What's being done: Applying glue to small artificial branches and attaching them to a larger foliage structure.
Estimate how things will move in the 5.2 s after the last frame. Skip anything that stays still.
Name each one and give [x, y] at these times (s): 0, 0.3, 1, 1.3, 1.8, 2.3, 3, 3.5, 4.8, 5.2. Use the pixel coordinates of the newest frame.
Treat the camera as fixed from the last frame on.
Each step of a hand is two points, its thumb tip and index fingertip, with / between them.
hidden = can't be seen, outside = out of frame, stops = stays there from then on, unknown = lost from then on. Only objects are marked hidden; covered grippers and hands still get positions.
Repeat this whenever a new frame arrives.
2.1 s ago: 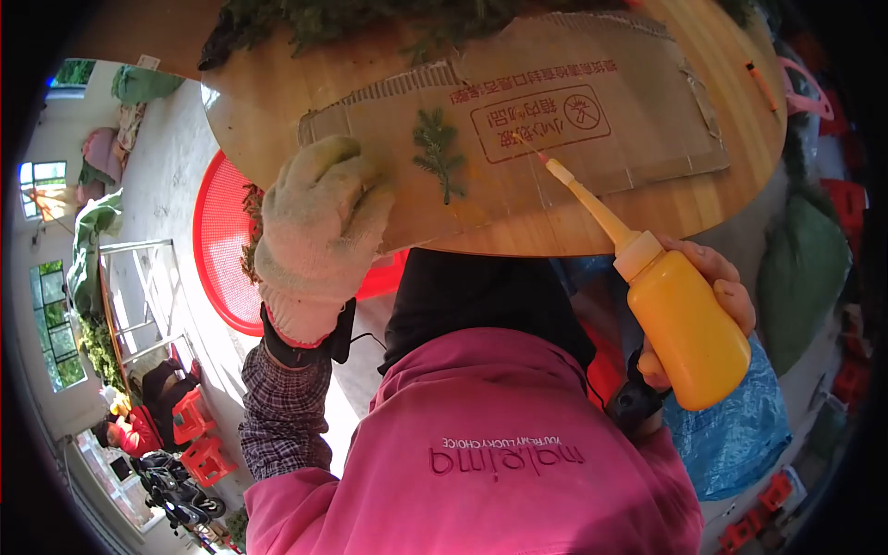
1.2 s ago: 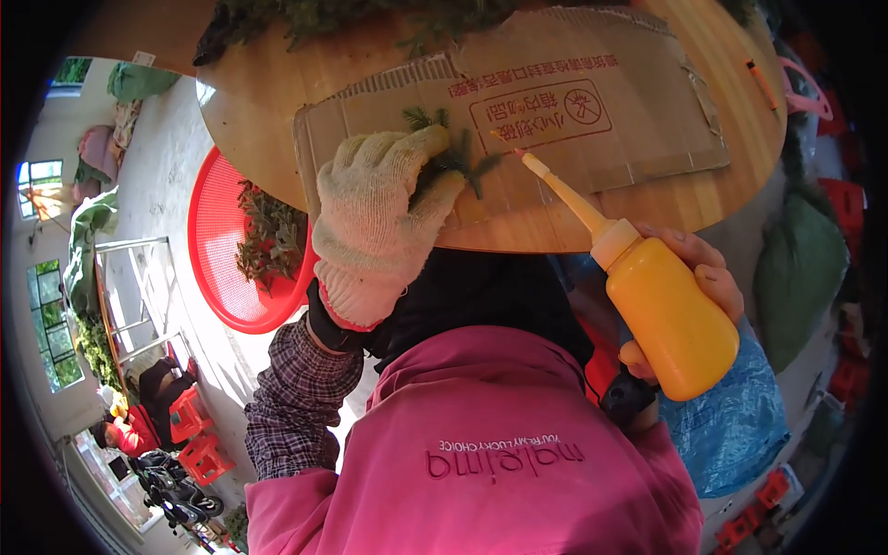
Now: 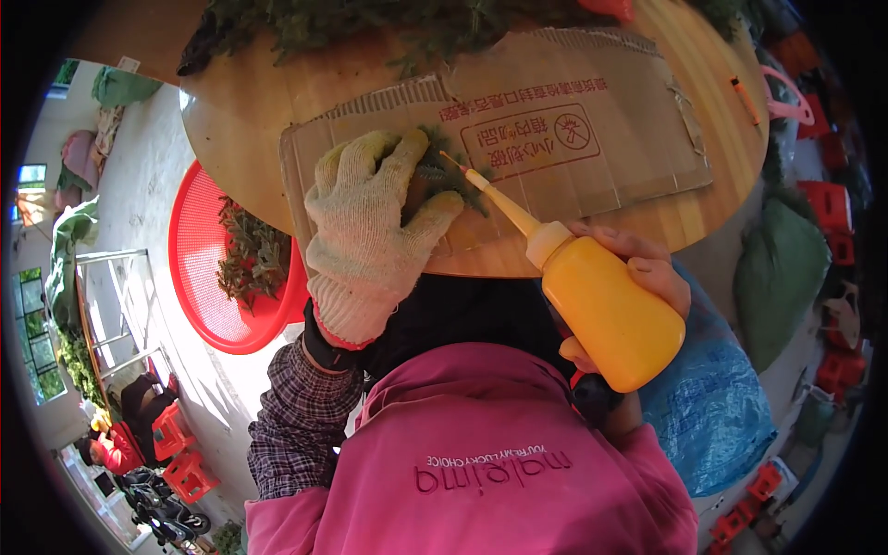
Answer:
yellow squeeze glue bottle: [605, 305] [602, 299] [588, 308] [592, 316] [603, 319] [613, 324] [622, 345] [639, 360] [331, 281] [397, 245]
left hand: [436, 201]/[416, 142] [441, 204]/[414, 143] [444, 205]/[416, 146] [443, 205]/[415, 144] [439, 203]/[414, 142] [433, 200]/[412, 140] [436, 197]/[413, 141] [436, 195]/[413, 139] [259, 221]/[319, 165] [313, 152]/[378, 116]
right hand: [543, 353]/[633, 267] [542, 347]/[629, 260] [527, 345]/[609, 272] [532, 351]/[614, 278] [543, 361]/[629, 284] [557, 368]/[637, 287] [569, 386]/[647, 314] [587, 402]/[671, 329] [603, 104]/[572, 65] [482, 290]/[405, 281]

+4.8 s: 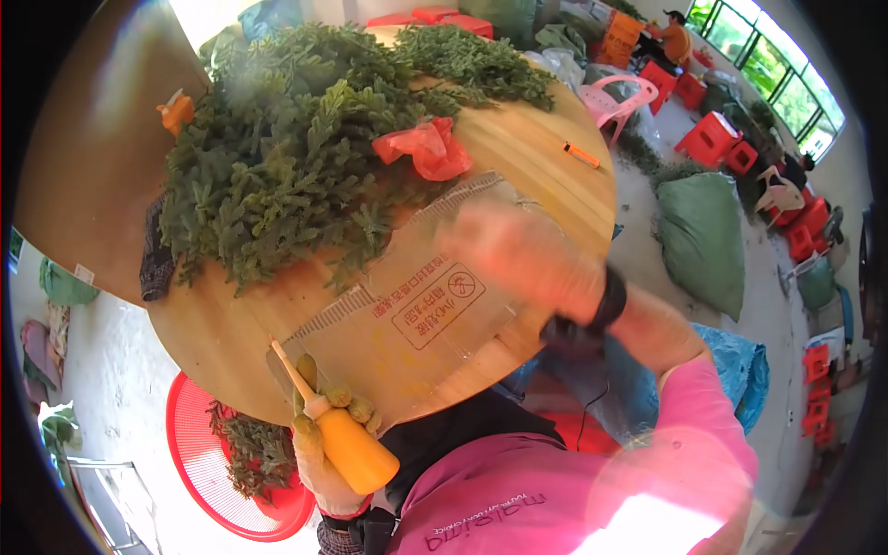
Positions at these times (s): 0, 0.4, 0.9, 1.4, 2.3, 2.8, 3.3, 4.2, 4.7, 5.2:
yellow squeeze glue bottle: [352, 445] [389, 405] [366, 412] [356, 401] [349, 367] [351, 371] [349, 364] [343, 352] stops
small bunch of green artificial sprigs: [444, 100] [444, 100] [444, 100] [444, 102] [472, 89] [476, 100] [469, 96] [479, 94] [472, 101] [479, 104]
left hand: [289, 419]/[309, 371] [318, 367]/[337, 326] [313, 370]/[323, 326] [316, 364]/[339, 334] [314, 358]/[348, 324] [324, 356]/[353, 327] [329, 355]/[357, 328] [328, 360]/[361, 325] [324, 370]/[361, 327] [329, 358]/[360, 325]
right hand: [475, 252]/[445, 238] [453, 410]/[405, 423] [498, 167]/[479, 121] [457, 121]/[457, 104] [485, 96]/[463, 82] [488, 105]/[480, 100] [472, 102]/[469, 95] [492, 72]/[493, 67] [482, 89]/[481, 81] [510, 60]/[503, 61]

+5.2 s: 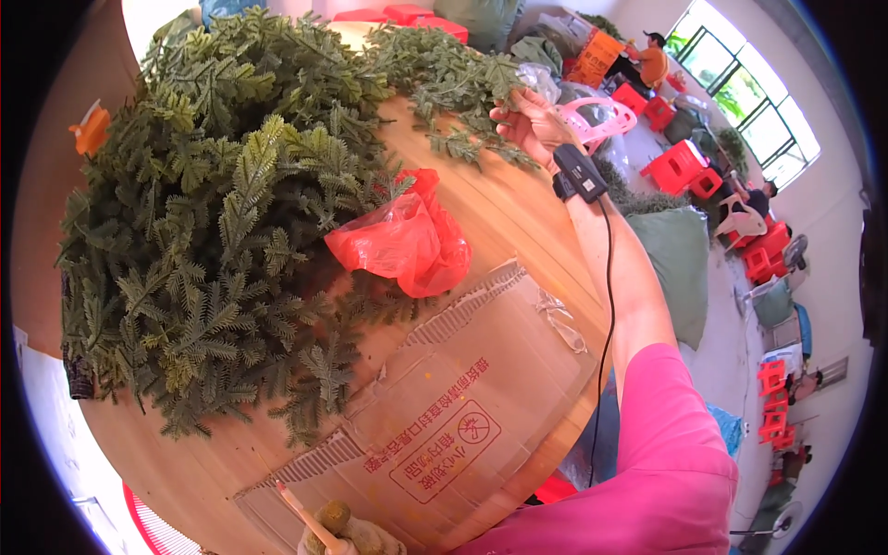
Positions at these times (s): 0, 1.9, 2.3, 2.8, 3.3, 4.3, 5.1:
yellow squeeze glue bottle: [336, 545] outside outside [568, 551] [575, 539] [579, 548] outside
small green artificial sprig: [497, 83] [393, 554] [368, 548] [298, 500] [291, 481] [349, 527] [356, 510]
left hand: outside/[337, 491] outside/[450, 524] [399, 552]/[373, 512] [319, 521]/[262, 482] [291, 495]/[274, 458] [320, 537]/[288, 514] [367, 514]/[325, 491]
right hand: [514, 90]/[504, 90] outside outside outside/[582, 546] outside/[594, 523] outside/[599, 530] outside

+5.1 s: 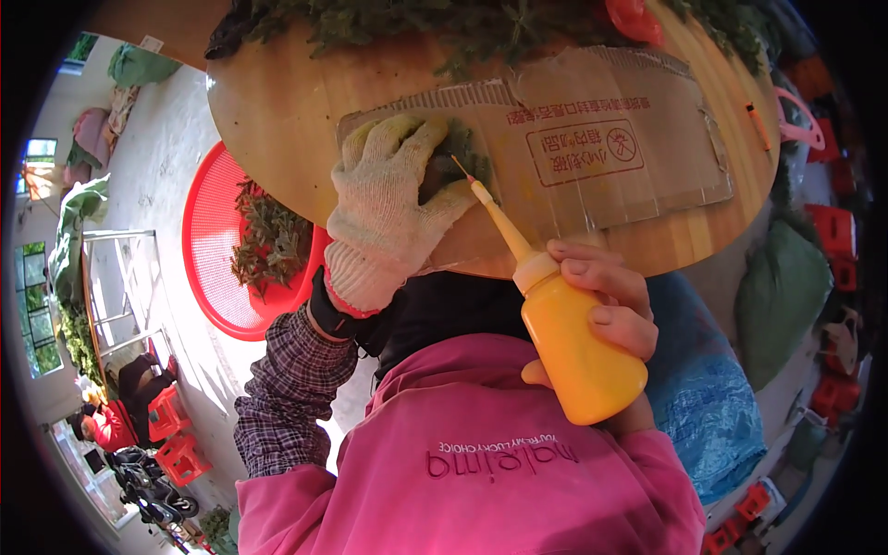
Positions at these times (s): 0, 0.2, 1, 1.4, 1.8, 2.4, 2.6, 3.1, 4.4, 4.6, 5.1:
yellow squeeze glue bottle: [577, 341] [560, 326] [541, 313] [549, 319] [556, 323] [550, 329] [538, 319] [540, 321] [585, 346] [593, 348] [602, 352]
right hand: [511, 368]/[594, 319] [497, 356]/[574, 303] [482, 340]/[548, 282] [490, 343]/[556, 290] [498, 350]/[566, 296] [483, 346]/[552, 296] [478, 342]/[548, 286] [491, 327]/[534, 286] [522, 369]/[599, 316] [530, 371]/[609, 318] [539, 376]/[618, 324]

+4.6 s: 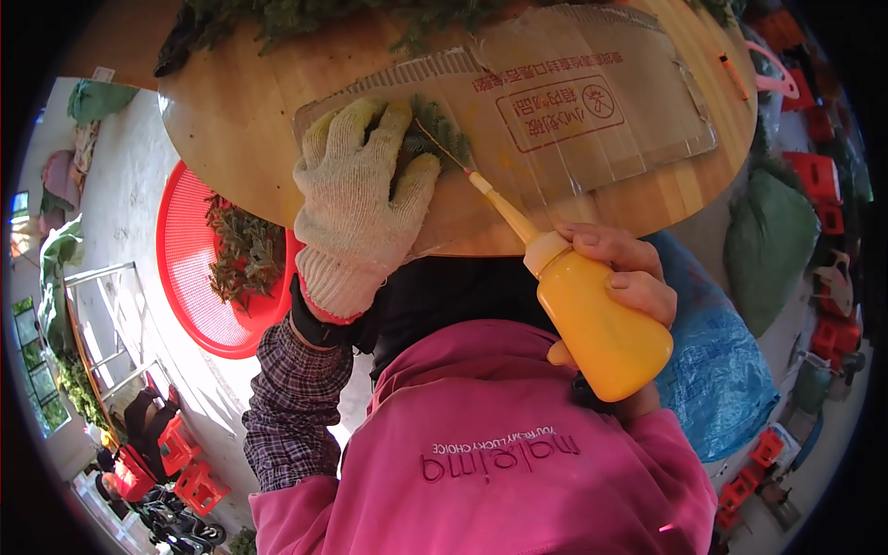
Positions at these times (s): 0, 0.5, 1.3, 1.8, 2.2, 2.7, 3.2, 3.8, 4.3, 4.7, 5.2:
yellow squeeze glue bottle: [598, 319] [607, 322] [623, 330] [526, 352] [294, 292] [342, 247] [522, 251] [677, 230] [678, 242] [685, 260] [682, 283]
small green artificial sprig: hidden hidden hidden hidden hidden hidden hidden hidden [237, 60] [410, 148] [421, 124]
right hand: [533, 352]/[611, 285] [543, 355]/[621, 290] [567, 367]/[639, 297] [479, 347]/[527, 332] [448, 207]/[413, 118] [684, 37]/outside [522, 273]/[509, 287] [607, 263]/[719, 237] [605, 288]/[721, 239] [618, 311]/[736, 252] [610, 347]/[739, 277]

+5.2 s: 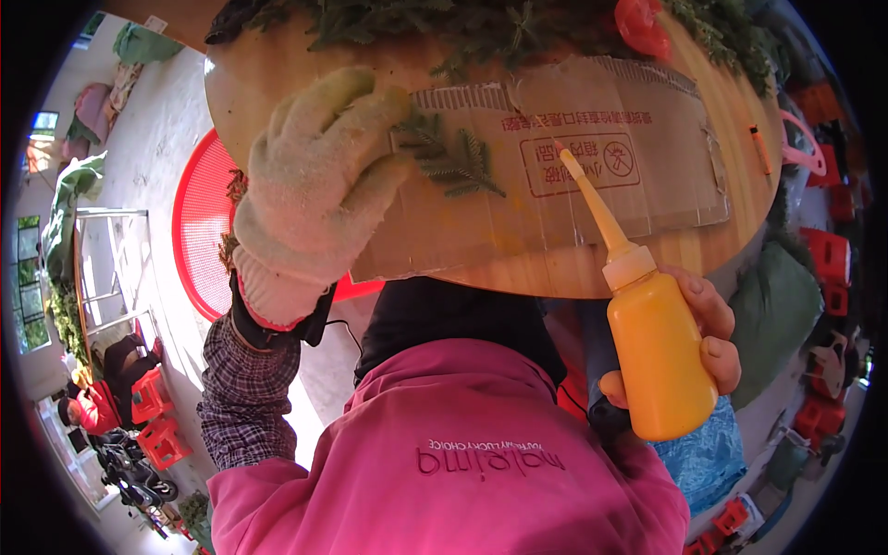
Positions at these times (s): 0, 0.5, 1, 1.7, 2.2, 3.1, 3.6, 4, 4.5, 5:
yellow squeeze glue bottle: [658, 347] [632, 347] [607, 314] [575, 268] [595, 253] [575, 220] [571, 224] [562, 221] [556, 226] [566, 239]
small green artificial sprig: [450, 157] [451, 155] [454, 140] [459, 135] [460, 128] [464, 112] [463, 110] [462, 110] hidden hidden
left hand: [380, 163]/[398, 96] [414, 205]/[418, 137] [419, 157]/[428, 118] [423, 159]/[420, 93] [424, 162]/[416, 98] [423, 169]/[425, 116] stops
right hand: [582, 392]/[710, 351] [562, 399]/[687, 339] [545, 361]/[653, 297] [512, 319]/[615, 238] [535, 309]/[643, 218] [523, 279]/[614, 179] [516, 279]/[607, 188] [504, 272]/[596, 186] [498, 272]/[587, 195] [508, 282]/[598, 208]

